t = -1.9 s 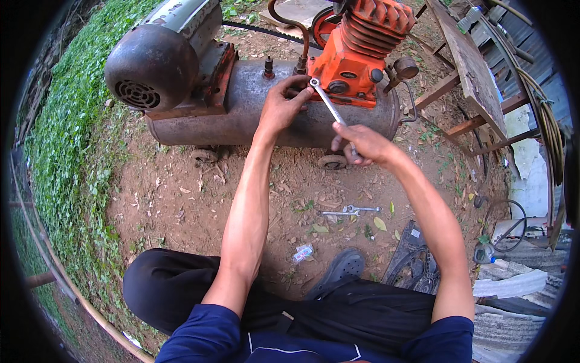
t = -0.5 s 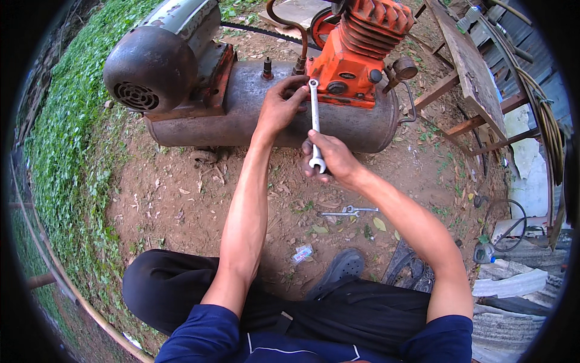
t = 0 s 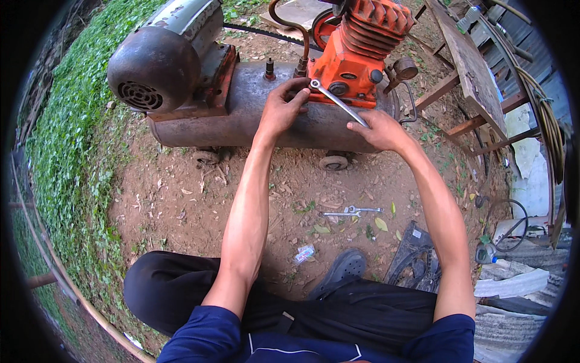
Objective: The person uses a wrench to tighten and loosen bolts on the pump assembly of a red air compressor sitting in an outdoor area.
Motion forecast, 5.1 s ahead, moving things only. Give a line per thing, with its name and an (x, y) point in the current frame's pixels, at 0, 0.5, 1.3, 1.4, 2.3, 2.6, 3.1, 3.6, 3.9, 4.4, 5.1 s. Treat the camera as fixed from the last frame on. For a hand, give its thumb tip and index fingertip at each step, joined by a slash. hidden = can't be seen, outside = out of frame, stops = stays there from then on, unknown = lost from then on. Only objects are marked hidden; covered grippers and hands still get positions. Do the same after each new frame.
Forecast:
silver combination wrench: (348, 110) (343, 105) (311, 125) (315, 125) (347, 107) (337, 111) (309, 122) (329, 122) (349, 111) (352, 99) (344, 127)
right hand: (349, 125)/(361, 128) (348, 118)/(347, 137) (305, 131)/(295, 145) (311, 133)/(304, 149) (352, 118)/(363, 133) (347, 120)/(341, 140) (308, 127)/(294, 142) (331, 130)/(328, 154) (358, 116)/(368, 135) (366, 113)/(361, 137) (351, 148)/(340, 152)

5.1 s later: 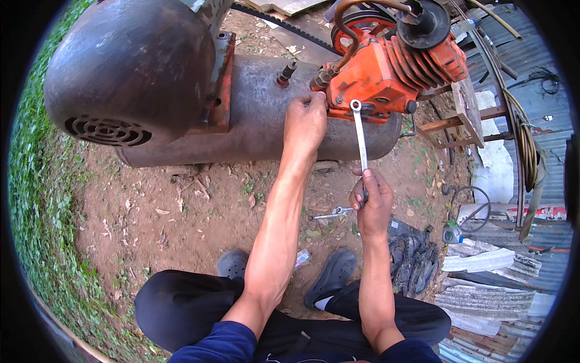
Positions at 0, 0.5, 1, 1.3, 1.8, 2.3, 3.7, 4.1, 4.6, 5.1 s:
silver combination wrench: (362, 148) (361, 155) (359, 161) (356, 158) (359, 146) (336, 146) (345, 145) (334, 146) (371, 128) (343, 146)
left hand: (320, 92)/(321, 98) (314, 88)/(327, 101) (307, 87)/(320, 100) (318, 80)/(329, 114) (319, 73)/(319, 102) (321, 77)/(328, 106) (326, 95)/(321, 97) (328, 94)/(322, 98) (329, 94)/(323, 98) (327, 90)/(322, 98)
right hand: (369, 172)/(355, 173) (365, 177)/(353, 180) (364, 183)/(351, 185) (362, 180)/(347, 182) (366, 167)/(352, 171) (337, 159)/(320, 166) (351, 157)/(336, 172) (337, 152)/(320, 168) (378, 141)/(390, 154) (346, 161)/(338, 178)

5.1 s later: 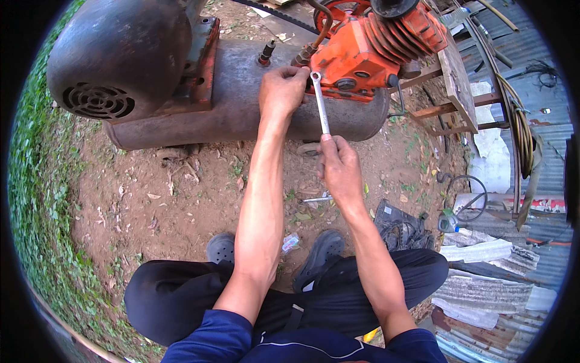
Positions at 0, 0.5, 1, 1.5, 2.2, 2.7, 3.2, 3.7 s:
silver combination wrench: (324, 122) (322, 120) (309, 118) (348, 109) (329, 122) (314, 123) (317, 125) (345, 118)
right hand: (327, 136)/(320, 154) (319, 127)/(309, 146) (304, 125)/(290, 145) (357, 121)/(361, 141) (333, 140)/(322, 153) (315, 137)/(303, 152) (320, 142)/(310, 162) (368, 124)/(364, 140)

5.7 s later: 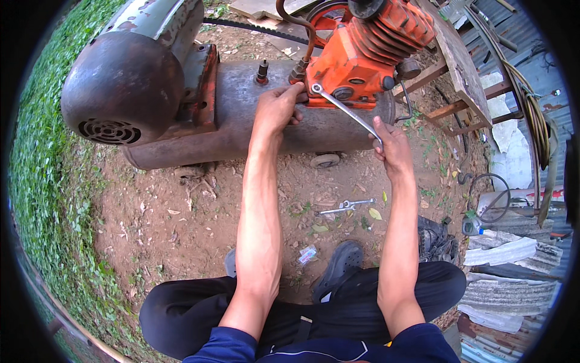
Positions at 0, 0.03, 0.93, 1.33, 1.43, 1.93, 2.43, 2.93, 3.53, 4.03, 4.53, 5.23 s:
silver combination wrench: (353, 115) (353, 115) (320, 139) (307, 139) (309, 138) (303, 132) (313, 137) (336, 127) (344, 120) (306, 133) (277, 121) (274, 112)
left hand: (301, 83)/(304, 92) (301, 83)/(304, 92) (297, 83)/(303, 91) (298, 83)/(305, 92) (298, 83)/(304, 92) (293, 83)/(299, 87) (293, 88)/(296, 86) (320, 101)/(304, 88) (334, 98)/(338, 104) (315, 97)/(318, 109) (307, 96)/(296, 97) (298, 96)/(286, 98)
right hand: (376, 119)/(370, 138) (377, 118)/(370, 137) (319, 158)/(311, 154) (301, 156)/(296, 156) (304, 154)/(299, 155) (294, 143)/(285, 148) (310, 145)/(299, 160) (342, 141)/(341, 163) (361, 145)/(369, 148) (297, 154)/(294, 165) (297, 140)/(309, 137) (307, 141)/(309, 137)

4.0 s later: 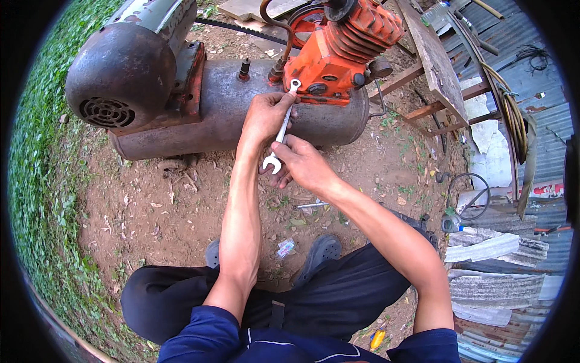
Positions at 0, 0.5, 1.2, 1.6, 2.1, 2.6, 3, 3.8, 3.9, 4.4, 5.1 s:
silver combination wrench: (284, 125) (257, 114) (256, 107) (285, 128) (325, 108) (266, 123) (256, 107) (263, 116) (268, 118) (244, 95) (257, 100)
left hand: (294, 93)/(296, 104) (287, 92)/(276, 93) (278, 92)/(267, 94) (292, 102)/(279, 115) (336, 110)/(333, 116) (272, 109)/(272, 119) (269, 97)/(260, 103) (279, 103)/(264, 115) (282, 101)/(270, 116) (252, 84)/(238, 87) (271, 84)/(249, 97)
right hand: (275, 143)/(272, 155) (275, 131)/(287, 129) (285, 133)/(287, 130) (273, 156)/(269, 163) (342, 128)/(343, 132) (248, 153)/(240, 163) (228, 131)/(219, 137) (244, 137)/(233, 145) (252, 139)/(240, 149) (251, 111)/(250, 119) (275, 99)/(264, 107)

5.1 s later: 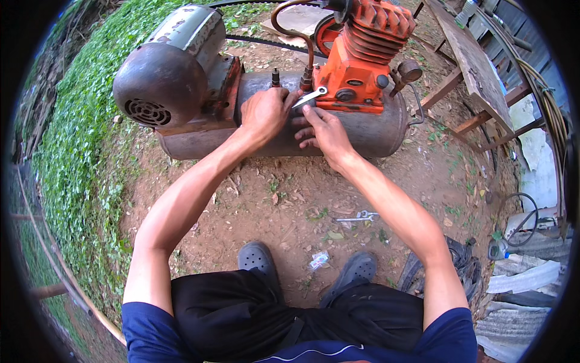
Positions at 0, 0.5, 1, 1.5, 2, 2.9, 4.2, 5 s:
silver combination wrench: (290, 108) (290, 109) (286, 102) (296, 120) (339, 128) (305, 123) (333, 134) (312, 129)
left hand: (302, 93)/(284, 106) (294, 105)/(280, 115) (290, 101)/(273, 108) (299, 118)/(293, 128) (358, 136)/(358, 143) (303, 122)/(301, 145) (348, 147)/(343, 157) (311, 133)/(311, 150)
right hand: (306, 107)/(297, 115) (308, 97)/(293, 108) (307, 93)/(288, 108) (310, 103)/(300, 121) (339, 113)/(341, 126) (307, 115)/(303, 129) (326, 119)/(330, 133) (310, 124)/(310, 134)

